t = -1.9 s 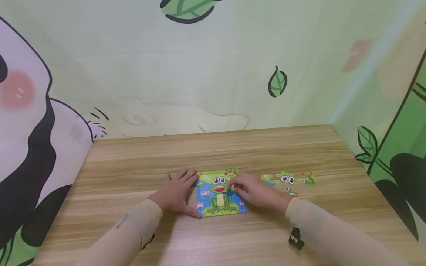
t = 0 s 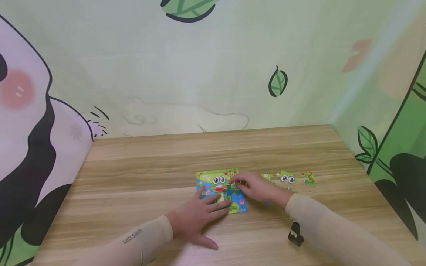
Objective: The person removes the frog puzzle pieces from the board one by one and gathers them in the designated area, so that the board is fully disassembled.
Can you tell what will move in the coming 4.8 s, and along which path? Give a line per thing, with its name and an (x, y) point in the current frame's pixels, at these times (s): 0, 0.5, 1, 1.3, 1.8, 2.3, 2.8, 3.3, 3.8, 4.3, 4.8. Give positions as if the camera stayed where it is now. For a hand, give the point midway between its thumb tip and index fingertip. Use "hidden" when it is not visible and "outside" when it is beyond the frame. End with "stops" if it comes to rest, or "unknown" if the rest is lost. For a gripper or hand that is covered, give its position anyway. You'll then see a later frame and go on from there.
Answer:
blue and green pond edge puzzle piece: (234, 189) (234, 189) (233, 188) (252, 181) (308, 193) (315, 197) stops
left hand: (221, 220) (222, 220) (222, 221) (222, 220) (221, 216) (202, 191) unknown
right hand: (230, 181) (229, 181) (232, 176) (249, 173) (297, 184) (304, 188) (296, 178) (258, 173) (214, 189) (207, 195) (207, 195)

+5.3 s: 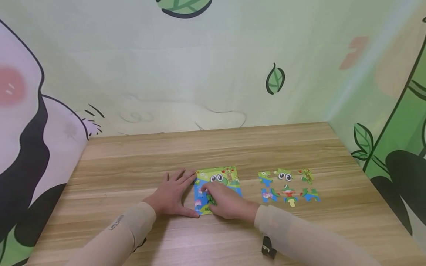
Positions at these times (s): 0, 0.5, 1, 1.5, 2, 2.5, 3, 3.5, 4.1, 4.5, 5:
corner puzzle piece with large pink lotus: (204, 202) (205, 202) (220, 196) (262, 203) (275, 217) stops
right hand: (204, 193) (202, 191) (218, 185) (254, 189) (264, 201) (260, 195) (227, 193) (215, 192) (219, 192) (216, 192) (215, 194)

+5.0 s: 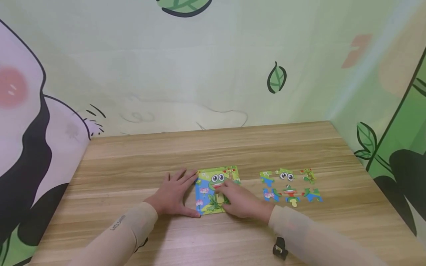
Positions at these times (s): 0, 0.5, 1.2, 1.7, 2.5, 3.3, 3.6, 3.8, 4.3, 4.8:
frog belly and legs puzzle piece: (218, 202) (218, 201) (251, 195) (293, 211) (298, 218) stops
right hand: (216, 194) (215, 193) (244, 185) (281, 200) (284, 195) (230, 189) (226, 191) (226, 192) (226, 191) (229, 189)

